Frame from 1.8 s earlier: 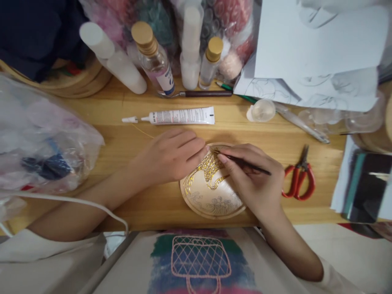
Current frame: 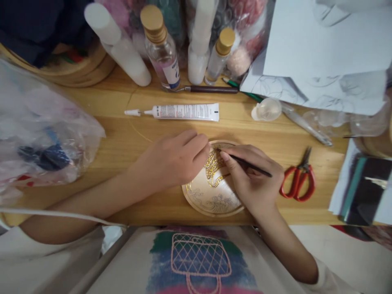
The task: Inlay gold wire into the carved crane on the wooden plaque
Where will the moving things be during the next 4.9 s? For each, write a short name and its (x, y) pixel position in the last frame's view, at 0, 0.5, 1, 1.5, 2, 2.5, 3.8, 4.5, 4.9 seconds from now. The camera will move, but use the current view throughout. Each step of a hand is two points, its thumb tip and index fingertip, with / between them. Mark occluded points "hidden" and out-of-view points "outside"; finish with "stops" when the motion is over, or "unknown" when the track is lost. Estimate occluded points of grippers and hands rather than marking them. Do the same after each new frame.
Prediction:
round wooden crane plaque: (215, 178) (215, 178) (215, 178) (215, 178) (218, 179) (206, 196) (201, 193) stops
black tweezers: (245, 163) (245, 163) (245, 163) (249, 165) (269, 164) (267, 202) (256, 197) stops
thin gold wire: (146, 138) (145, 153) (145, 152) (145, 150) hidden hidden (167, 139) stops
left hand: (203, 149)/(201, 151) (197, 159)/(205, 154) (196, 161)/(206, 154) (198, 159)/(206, 153) (197, 154)/(202, 146) (207, 164)/(218, 161) (217, 157)/(222, 155) (218, 156)/(219, 154) (218, 155)/(218, 154)
right hand: (224, 155)/(219, 152) (223, 155)/(218, 154) (223, 156)/(219, 153) (226, 157)/(223, 152) (243, 156)/(244, 152) (246, 190)/(246, 187) (238, 186)/(239, 181) stops

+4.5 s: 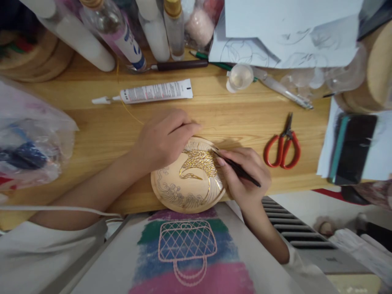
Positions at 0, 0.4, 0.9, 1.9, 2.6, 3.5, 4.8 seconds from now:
black tweezers: (237, 167) (237, 168) (235, 169) (243, 167) (247, 167) (245, 164) (244, 164)
thin gold wire: (135, 119) (134, 119) (134, 118) (130, 121) (137, 117) (140, 113) (141, 113)
left hand: (193, 131)/(198, 132) (193, 131)/(198, 132) (192, 131)/(198, 130) (194, 140)/(197, 140) (195, 150)/(197, 151) (192, 146)/(193, 149) (192, 147)/(191, 153)
right hand: (219, 161)/(218, 154) (219, 161)/(218, 154) (218, 162)/(217, 155) (223, 159)/(224, 153) stops

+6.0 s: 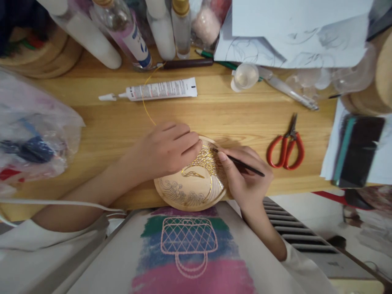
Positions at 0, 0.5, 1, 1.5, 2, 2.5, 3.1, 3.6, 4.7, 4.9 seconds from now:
black tweezers: (239, 163) (240, 160) (240, 159) (240, 159) (241, 158) (241, 157) (242, 157) (242, 157) (259, 158) (288, 156)
thin gold wire: (148, 114) (134, 135) (144, 162) (148, 165) (148, 135) (151, 134) (154, 138) (159, 141) (146, 144) (154, 147)
left hand: (197, 144)/(192, 151) (194, 151)/(193, 154) (201, 166)/(205, 164) (201, 164)/(211, 170) (201, 163)/(216, 155) (201, 161)/(218, 159) (206, 164)/(215, 161) (211, 168)/(223, 167) (208, 167)/(217, 160) (220, 180)/(240, 182)
right hand: (220, 155)/(218, 154) (219, 151)/(216, 153) (219, 150)/(216, 153) (220, 151)/(216, 152) (220, 151)/(217, 153) (220, 150)/(217, 152) (221, 150)/(220, 151) (222, 150)/(219, 152) (237, 151)/(234, 152) (271, 152)/(261, 148)

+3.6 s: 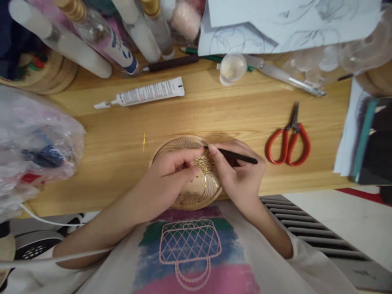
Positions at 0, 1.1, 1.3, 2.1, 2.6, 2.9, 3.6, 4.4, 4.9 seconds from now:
black tweezers: (232, 155) (247, 155) (269, 152) hidden hidden hidden hidden hidden hidden
thin gold wire: (144, 143) (130, 147) (121, 151) hidden hidden hidden hidden hidden hidden
left hand: (199, 167)/(212, 165) (193, 167)/(204, 159) (192, 181)/(210, 182) unknown
right hand: (211, 148)/(209, 150) (224, 149)/(221, 149) (248, 149)/(242, 145) unknown

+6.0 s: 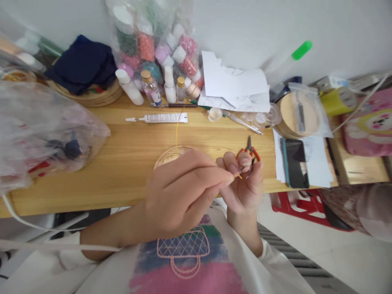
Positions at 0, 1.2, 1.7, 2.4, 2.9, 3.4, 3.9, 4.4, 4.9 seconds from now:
black tweezers: (245, 168) (239, 171) (240, 171) (238, 170) (241, 153) (232, 155) (222, 155) stops
thin gold wire: (177, 142) (177, 142) (181, 143) (180, 142) (159, 141) (162, 127) (163, 119) (164, 122) (165, 125)
left hand: (221, 180)/(230, 182) (219, 182)/(231, 183) (218, 177)/(229, 182) (217, 177)/(229, 179) (205, 160)/(212, 162) (185, 155)/(187, 156) (184, 155)/(189, 156) (192, 156)/(191, 159) (190, 159)/(195, 156)
right hand: (261, 159)/(247, 167) (255, 165)/(245, 170) (252, 172)/(240, 179) (247, 173)/(243, 171) (247, 153)/(239, 152) (224, 155)/(222, 150) (222, 157)/(215, 148) stops

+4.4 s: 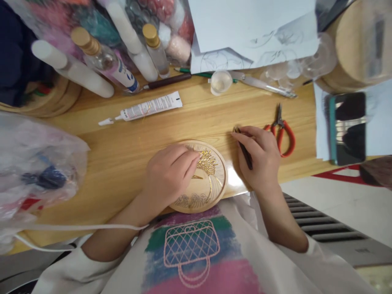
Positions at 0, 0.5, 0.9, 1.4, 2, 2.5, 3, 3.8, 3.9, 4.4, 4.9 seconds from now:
black tweezers: (244, 149) (246, 149) (245, 147) (244, 147) (237, 147) (233, 150) stops
thin gold wire: (147, 118) (150, 123) (150, 122) (150, 122) (149, 110) (128, 122) (69, 153) hidden hidden hidden hidden
red-handled scissors: (280, 131) (280, 131) (280, 131) (280, 131) (280, 131) (277, 134) (285, 159) hidden hidden hidden (297, 226)
left hand: (198, 156)/(197, 159) (197, 159)/(203, 155) (196, 161)/(205, 156) (196, 162)/(202, 155) (196, 161)/(203, 155) (195, 161)/(205, 155) (178, 177)/(213, 164) unknown
right hand: (240, 145)/(229, 133) (240, 144)/(230, 134) (239, 144)/(230, 134) (239, 144)/(231, 134) (242, 143)/(228, 135) (270, 142)/(281, 134) (264, 171)/(271, 156) unknown

